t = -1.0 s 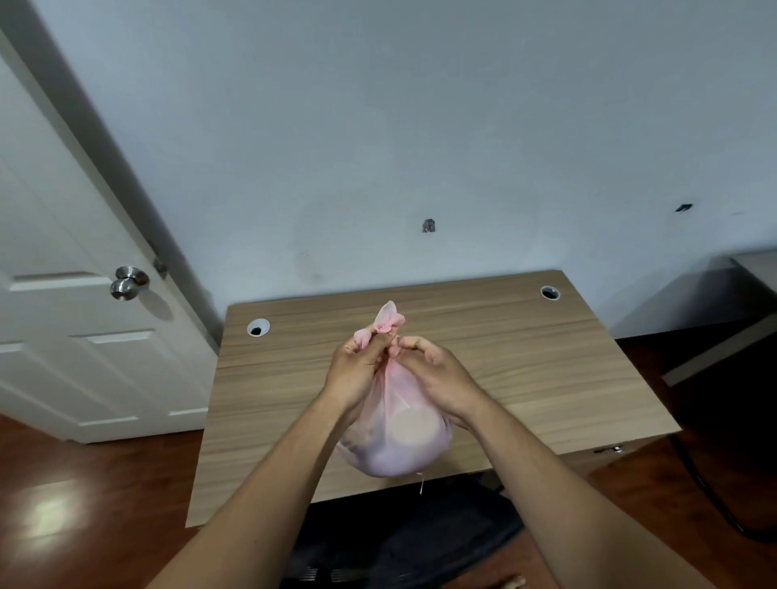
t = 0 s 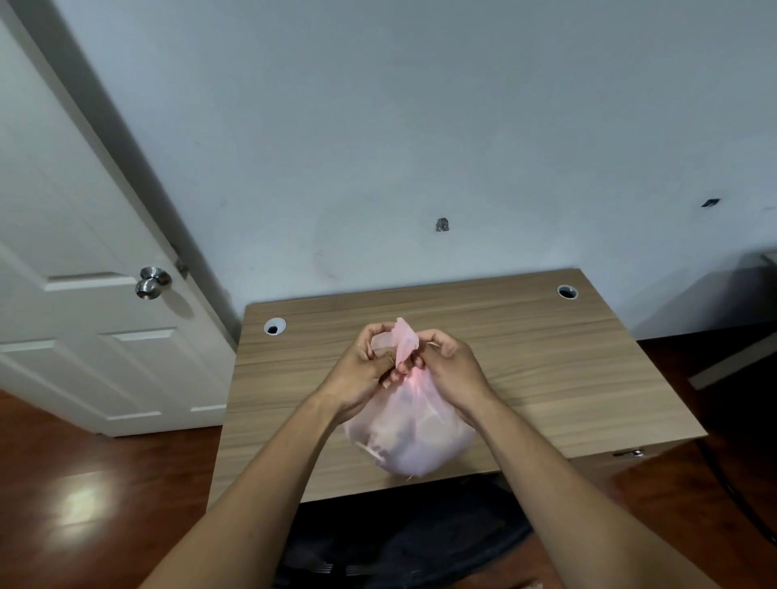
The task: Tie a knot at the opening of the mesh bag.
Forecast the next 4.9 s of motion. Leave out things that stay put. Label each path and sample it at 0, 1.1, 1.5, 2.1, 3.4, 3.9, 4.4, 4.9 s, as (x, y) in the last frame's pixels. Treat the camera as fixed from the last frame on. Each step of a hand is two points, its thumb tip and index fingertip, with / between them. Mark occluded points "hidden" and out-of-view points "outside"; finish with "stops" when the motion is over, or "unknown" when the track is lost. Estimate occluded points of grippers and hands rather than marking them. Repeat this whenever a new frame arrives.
pink mesh bag with items: (410, 420) (408, 439) (408, 426) (406, 435) (395, 422) (324, 416) outside outside
left hand: (402, 356)/(398, 336) (399, 373)/(402, 373) (400, 363)/(405, 358) (388, 376)/(390, 378) (380, 405)/(368, 387) (292, 409)/(285, 410) outside outside
right hand: (409, 344)/(407, 353) (407, 367)/(424, 360) (418, 358)/(412, 383) (405, 376)/(401, 381) (399, 375)/(390, 384) (326, 366)/(321, 384) (57, 542)/(57, 568) outside

